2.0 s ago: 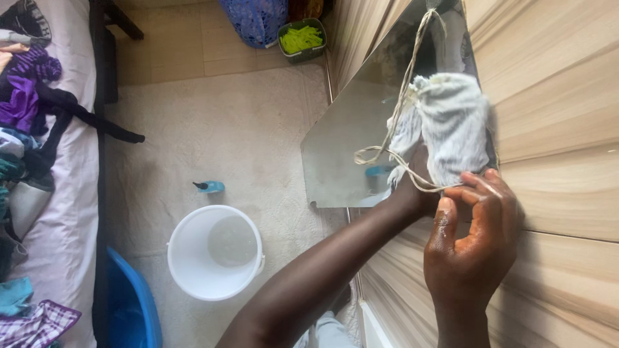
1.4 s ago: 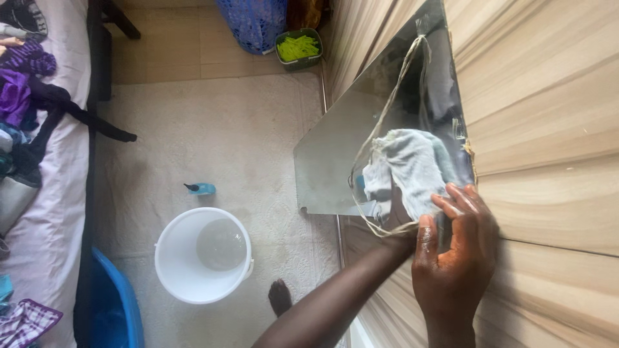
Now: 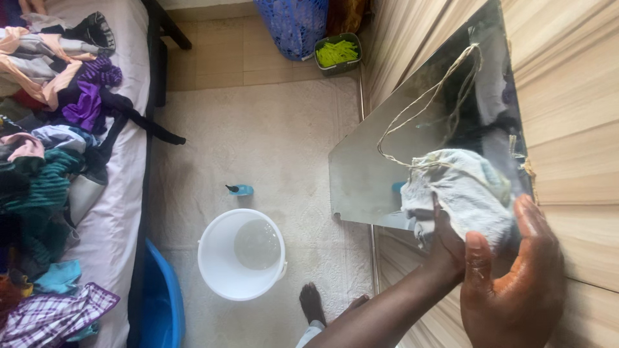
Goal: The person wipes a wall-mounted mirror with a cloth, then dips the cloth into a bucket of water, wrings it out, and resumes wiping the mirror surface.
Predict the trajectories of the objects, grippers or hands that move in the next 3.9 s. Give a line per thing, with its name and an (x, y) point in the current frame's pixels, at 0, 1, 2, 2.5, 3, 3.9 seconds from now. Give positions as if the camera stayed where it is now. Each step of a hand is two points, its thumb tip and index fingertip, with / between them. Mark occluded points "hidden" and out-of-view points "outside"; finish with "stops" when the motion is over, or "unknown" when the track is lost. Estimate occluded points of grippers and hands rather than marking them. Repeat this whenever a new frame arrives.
light grey cloth: (459, 193) (474, 180) (455, 151) (450, 175) (449, 133) (436, 115)
left hand: (477, 201)/(483, 187) (500, 222)/(498, 207) (477, 163)/(464, 132) (477, 196)/(467, 170) (461, 131)/(465, 114) (444, 147)/(458, 136)
right hand: (465, 230)/(522, 208) (459, 235)/(534, 202) (456, 234)/(522, 202) (458, 228)/(525, 196) (458, 221)/(516, 186) (444, 123)/(466, 79)

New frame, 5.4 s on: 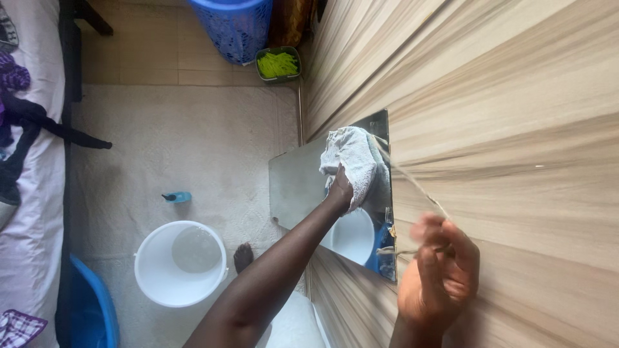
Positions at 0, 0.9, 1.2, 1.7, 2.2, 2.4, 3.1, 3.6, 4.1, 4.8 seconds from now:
light grey cloth: (350, 159) (361, 143) (339, 144) (320, 134) (327, 171) (323, 151) (313, 166) (318, 154) (310, 156) (307, 167)
rectangular mirror: (334, 193) (334, 193) (334, 193) (311, 183) (313, 182) (314, 185) (312, 193) (309, 192) stops
twine hanging cord: (426, 198) (381, 202) (390, 191) (347, 191) (372, 181) (382, 177) (377, 186) (375, 183) stops
left hand: (370, 163)/(366, 142) (377, 147)/(368, 131) (345, 141)/(346, 136) (333, 149)/(329, 140) (346, 180)/(340, 157) (344, 153)/(334, 133) (336, 173)/(333, 149) (336, 155)/(331, 133) (327, 163)/(323, 140) (326, 165)/(320, 155)
right hand: (416, 244)/(448, 217) (355, 210)/(395, 186) (356, 211)/(396, 184) (341, 194)/(344, 194) (368, 174)/(349, 181) (371, 175)/(355, 178) (360, 190)/(344, 196) (360, 185)/(351, 205) (364, 187)/(355, 208) (362, 186)/(358, 208)

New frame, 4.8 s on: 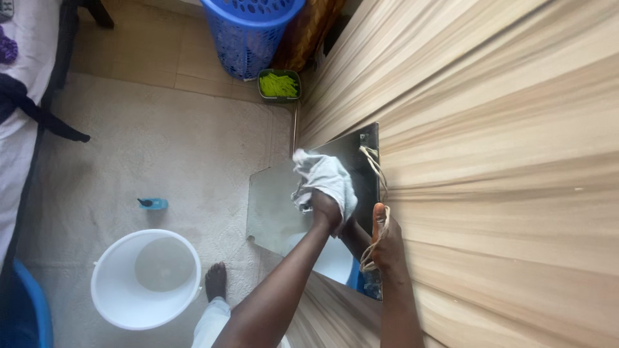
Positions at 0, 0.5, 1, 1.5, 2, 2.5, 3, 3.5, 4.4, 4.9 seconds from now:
light grey cloth: (325, 181) (343, 194) (314, 190) (344, 187) (312, 196) (333, 196) (320, 239) (338, 167) (333, 149) (336, 142)
left hand: (345, 182)/(339, 172) (369, 214)/(364, 196) (324, 187)/(317, 176) (369, 193)/(360, 175) (340, 195)/(329, 179) (334, 197)/(338, 180) (331, 240)/(320, 216) (347, 167)/(337, 144) (358, 165)/(353, 137) (355, 148)/(352, 124)
right hand: (384, 205)/(372, 227) (380, 201)/(360, 212) (380, 199)/(372, 224) (381, 198)/(368, 220) (379, 196)/(370, 223) (377, 198)/(366, 224) (374, 196)/(367, 223) (379, 197)/(370, 225) (368, 201)/(357, 222) (372, 203)/(359, 218)

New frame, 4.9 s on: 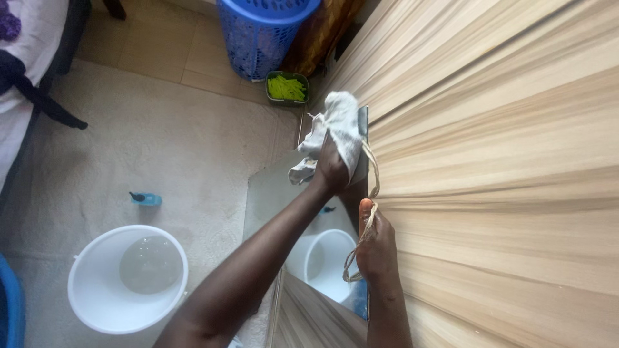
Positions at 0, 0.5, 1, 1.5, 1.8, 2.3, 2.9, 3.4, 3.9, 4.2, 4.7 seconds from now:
light grey cloth: (332, 131) (320, 206) (318, 167) (308, 226) (321, 223) (294, 228) (321, 192) (297, 217) (318, 189) (296, 174) (330, 175)
rectangular mirror: (309, 211) (311, 198) (309, 190) (307, 189) (308, 189) (305, 189) (305, 186) (304, 184) (298, 201) (301, 200) (304, 194)
twine hanging cord: (373, 201) (375, 195) (377, 187) (377, 189) (380, 187) (377, 187) (376, 186) (376, 186) (375, 193) (379, 191) (379, 186)
left hand: (352, 139)/(350, 113) (344, 229)/(329, 194) (334, 174)/(325, 151) (326, 234)/(326, 223) (344, 238)/(336, 214) (316, 239)/(311, 223) (344, 213)/(335, 187) (316, 225)/(312, 207) (343, 210)/(329, 175) (313, 179)/(309, 162) (352, 193)/(341, 158)
right hand: (367, 197)/(353, 216) (371, 192)/(357, 222) (373, 186)/(364, 216) (372, 185)/(364, 216) (374, 185)/(365, 213) (373, 184)/(364, 210) (370, 182)/(363, 206) (370, 182)/(359, 208) (365, 188)/(355, 209) (371, 188)/(363, 216) (372, 183)/(362, 210)

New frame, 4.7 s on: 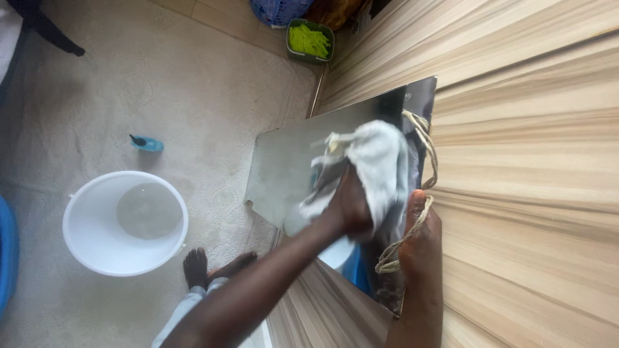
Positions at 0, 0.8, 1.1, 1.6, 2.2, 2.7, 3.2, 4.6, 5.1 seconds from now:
light grey cloth: (368, 169) (298, 156) (261, 173) (264, 161) (346, 200) (344, 156) (366, 167) (317, 119) (326, 233)
rectangular mirror: (340, 189) (342, 183) (338, 189) (333, 194) (327, 189) (328, 191) (333, 187) (329, 192) (320, 194)
twine hanging cord: (429, 193) (425, 191) (418, 192) (414, 196) (413, 194) (420, 195) (424, 192) (417, 192) (406, 197)
left hand: (390, 194)/(384, 152) (299, 166)/(295, 164) (286, 173)/(280, 161) (288, 163)/(284, 166) (353, 243)/(366, 239) (351, 183)/(358, 159) (378, 210)/(385, 187) (331, 132)/(330, 115) (338, 273)/(347, 260)
right hand: (424, 190)/(402, 215) (419, 186)/(400, 215) (413, 187)/(379, 198) (410, 189)/(368, 178) (410, 190)/(385, 211) (414, 190)/(396, 218) (418, 190)/(388, 207) (412, 190)/(397, 218) (399, 191)/(382, 224)

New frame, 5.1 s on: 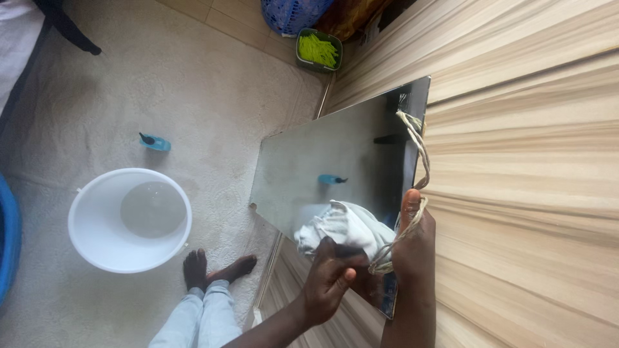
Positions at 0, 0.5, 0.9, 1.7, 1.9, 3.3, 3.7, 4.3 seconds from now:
light grey cloth: (340, 228) (349, 188) (361, 249) (343, 229) (357, 236) (362, 176) (358, 122) (326, 168)
rectangular mirror: (340, 189) (343, 186) (342, 187) (345, 184) (342, 182) (344, 181) (352, 179) (345, 179)
twine hanging cord: (424, 195) (429, 191) (427, 194) (425, 190) (425, 186) (429, 188) (438, 187) (430, 188)
left hand: (351, 266)/(359, 256) (351, 205)/(346, 178) (376, 286)/(389, 253) (344, 246)/(345, 217) (356, 256)/(358, 223) (361, 190)/(364, 174) (360, 132)/(360, 111) (332, 172)/(327, 155)
right hand: (418, 189)/(398, 221) (425, 186)/(403, 211) (420, 190)/(398, 203) (419, 182)/(400, 210) (420, 182)/(403, 213) (422, 184)/(406, 208) (430, 182)/(412, 206) (422, 182)/(407, 212)

